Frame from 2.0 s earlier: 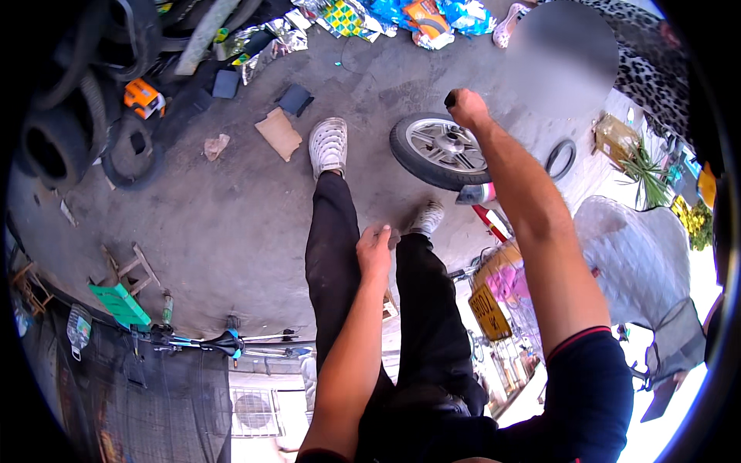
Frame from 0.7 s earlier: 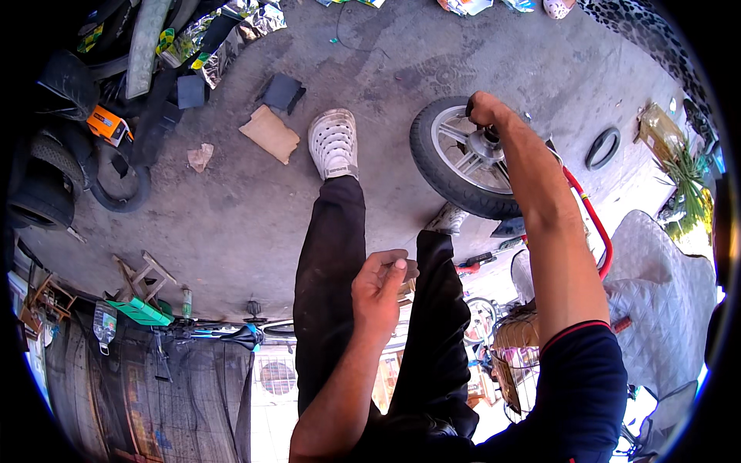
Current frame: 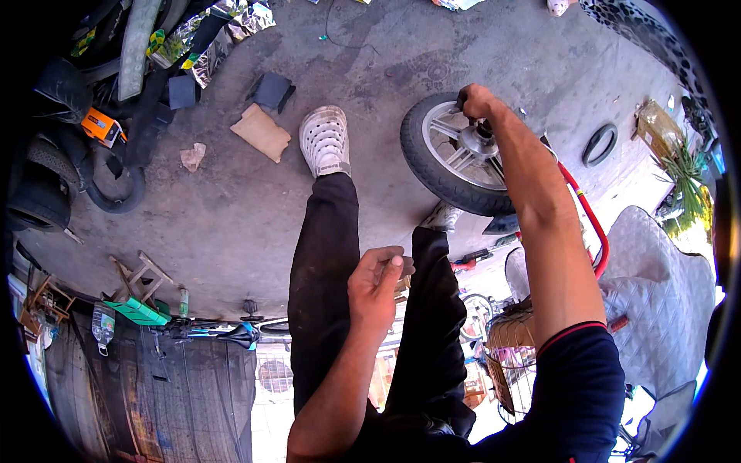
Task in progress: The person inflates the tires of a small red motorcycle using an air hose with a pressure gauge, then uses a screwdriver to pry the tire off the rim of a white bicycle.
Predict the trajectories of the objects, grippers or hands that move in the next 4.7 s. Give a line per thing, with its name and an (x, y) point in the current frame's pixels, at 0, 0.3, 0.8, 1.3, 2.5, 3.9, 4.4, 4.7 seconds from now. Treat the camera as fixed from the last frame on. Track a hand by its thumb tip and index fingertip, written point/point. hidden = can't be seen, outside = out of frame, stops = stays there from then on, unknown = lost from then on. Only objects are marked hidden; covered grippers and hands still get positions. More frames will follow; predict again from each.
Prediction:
left hand: (399, 258)/(401, 254) (398, 256)/(401, 252) (399, 255)/(401, 251) (401, 255)/(403, 251) (287, 320)/(292, 312) (316, 366)/(314, 360) (300, 332)/(299, 326) (342, 318)/(344, 311)
right hand: (466, 108)/(461, 106) (465, 113)/(465, 113) (457, 104)/(465, 115) (452, 100)/(462, 114) (201, 242)/(217, 174) (247, 381)/(243, 375) (308, 323)/(307, 320) (301, 324)/(299, 321)

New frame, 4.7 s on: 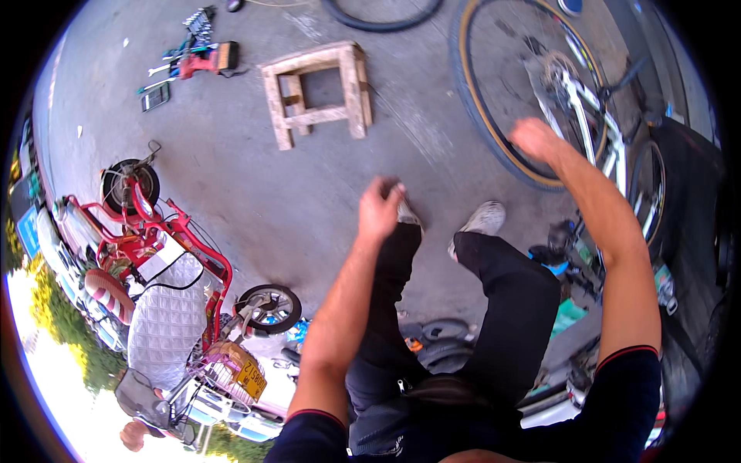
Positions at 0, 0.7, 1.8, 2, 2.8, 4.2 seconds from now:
small wooden stool: (316, 93) (292, 175) (393, 211) (405, 210) stops
left hand: (402, 189)/(396, 183) (298, 207)/(302, 196) (304, 234)/(300, 216) (297, 66)/(294, 44) (529, 115)/(528, 95) (478, 115)/(474, 111)
right hand: (519, 140)/(518, 140) (514, 137)/(507, 129) (505, 134)/(502, 131) (506, 130)/(498, 124) (520, 140)/(513, 135) (523, 115)/(522, 104)

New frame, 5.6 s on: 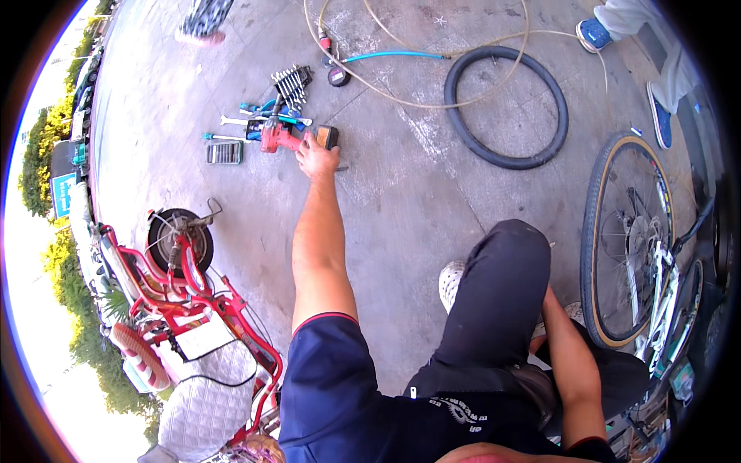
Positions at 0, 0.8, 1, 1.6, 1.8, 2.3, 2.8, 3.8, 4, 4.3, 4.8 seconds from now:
red cordless impact wrench: (293, 139) (342, 227) (350, 234) stops
small black tray of hand tools: (262, 130) (262, 130) (262, 130) (277, 146) (290, 154) stops
long pry screwdriver with bright teal handle: (276, 115) (276, 115) (276, 115) (276, 115) (276, 115) (276, 115) (264, 116) (242, 126) (236, 127) (223, 130) (340, 43)
long pry screwdriver with dark teal handle: (228, 138) (228, 138) (228, 138) (228, 138) (228, 138) (228, 138) (228, 138) (235, 140) (231, 141) (229, 134) (341, 50)
air hose inflator with pressure gauge: (335, 65) (335, 65) (335, 65) (335, 65) (335, 65) (335, 65) (335, 65) (335, 65) (335, 65) (335, 65) (355, 62)
left hand: (336, 151)/(309, 134) (388, 245)/(365, 224) (369, 207)/(346, 188) (324, 154)/(305, 138) (294, 183)/(272, 186) (280, 214)/(264, 227) stops
right hand: (522, 271)/(518, 265) (526, 292)/(528, 285) (532, 302)/(534, 292) (534, 306)/(536, 297) (529, 265)/(528, 257) (305, 114)/(305, 110) (286, 113)/(282, 106) (255, 139)/(260, 129) (254, 140)/(260, 132) (258, 134)/(267, 137) (360, 60)/(368, 52)

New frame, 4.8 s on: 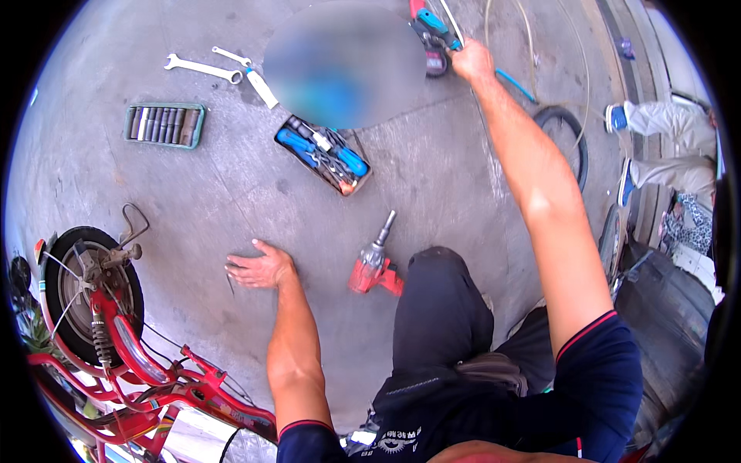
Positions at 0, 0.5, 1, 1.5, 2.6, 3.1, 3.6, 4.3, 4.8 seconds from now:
long pry screwdriver with bright teal handle: (452, 23) (526, 217) (610, 292) (539, 302) (606, 397) (605, 398) (669, 360) (611, 407) (609, 402)
long pry screwdriver with dark teal handle: (440, 30) (504, 232) (558, 300) (505, 296) (528, 324) stops
air hose inflator with pressure gauge: (433, 49) (478, 235) (499, 287) stops
left hand: (253, 239)/(227, 258) (230, 232)/(210, 252) (482, 277)/(467, 254) (627, 326)/(623, 308) (573, 313)/(566, 309) (569, 314)/(565, 311) (574, 334)/(570, 327) (568, 322)/(566, 316) (568, 322)/(567, 317)
right hand: (444, 51)/(453, 46) (506, 247)/(505, 241) (555, 314)/(545, 311) (508, 305)/(507, 293) (590, 363)/(590, 358) (588, 361)/(589, 359) (663, 409)/(667, 401) (587, 373)/(585, 366) (585, 361)/(582, 357)

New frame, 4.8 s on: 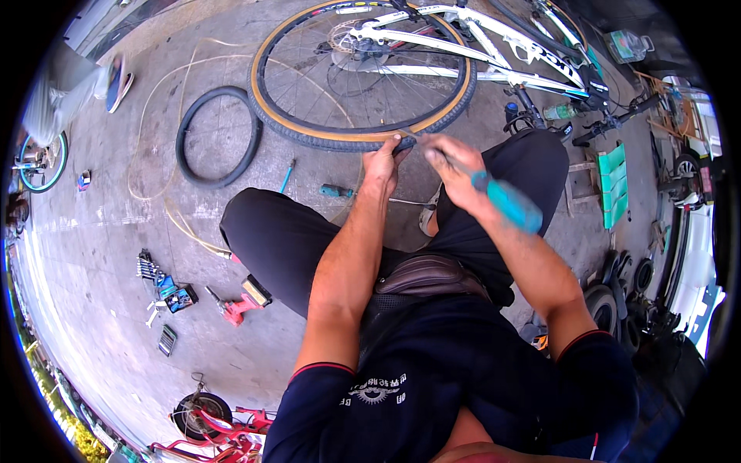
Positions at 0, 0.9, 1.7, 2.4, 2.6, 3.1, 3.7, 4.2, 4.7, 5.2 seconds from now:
long pry screwdriver with bright teal handle: (472, 177) (370, 62) (377, 67) stops
long pry screwdriver with dark teal handle: (376, 197) (376, 197) (383, 205) (389, 98) (511, 140) (485, 188) (484, 122) (420, 52) (510, 172) (487, 189)
left hand: (397, 135)/(395, 131) (381, 131)/(388, 131) (343, 137)/(353, 134) (357, 133)/(363, 131) (373, 134)/(376, 132) (390, 135)/(392, 132) (398, 135)/(398, 131) (357, 134)/(363, 132) (396, 132)/(393, 129) (396, 135)/(391, 129)
right hand: (426, 150)/(428, 149) (381, 82)/(390, 83) (395, 215)/(395, 215) (394, 120)/(392, 109) (431, 139)/(432, 131) (449, 167)/(448, 160) (429, 136)/(428, 130) (429, 64)/(426, 62) (460, 150)/(456, 140) (453, 162)/(451, 153)

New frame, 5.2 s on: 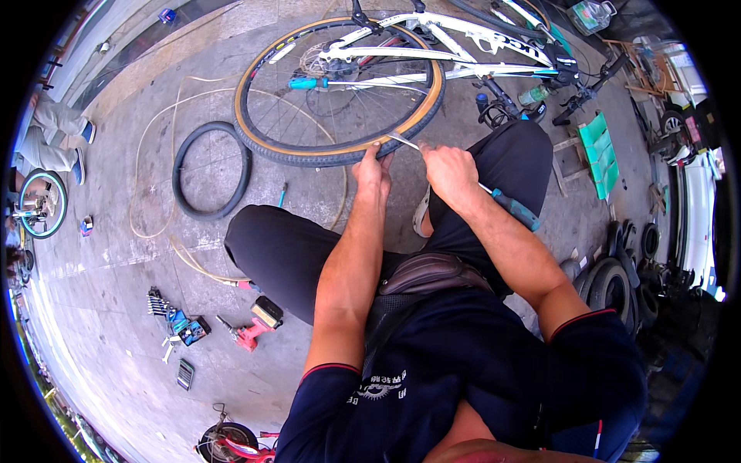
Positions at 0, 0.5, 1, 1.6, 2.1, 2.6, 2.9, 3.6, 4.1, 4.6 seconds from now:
long pry screwdriver with dark teal handle: (469, 178) (383, 65) (443, 73) (469, 171) (467, 176) (362, 74) (403, 52) (454, 176) (394, 91) (280, 95)
left hand: (377, 143)/(372, 138) (378, 139)/(379, 137) (361, 149)/(366, 151) (373, 147)/(374, 145) (378, 146)/(377, 143) (376, 141)/(382, 140) (345, 149)/(352, 149) (359, 149)/(362, 148) (351, 148)/(361, 146) (352, 152)/(359, 153)
right hand: (433, 159)/(430, 150) (383, 96)/(383, 94) (429, 76)/(422, 74) (429, 157)/(423, 147) (429, 158)/(424, 148) (370, 93)/(372, 94) (396, 80)/(398, 82) (415, 164)/(409, 150) (370, 139)/(368, 137) (290, 92)/(287, 90)

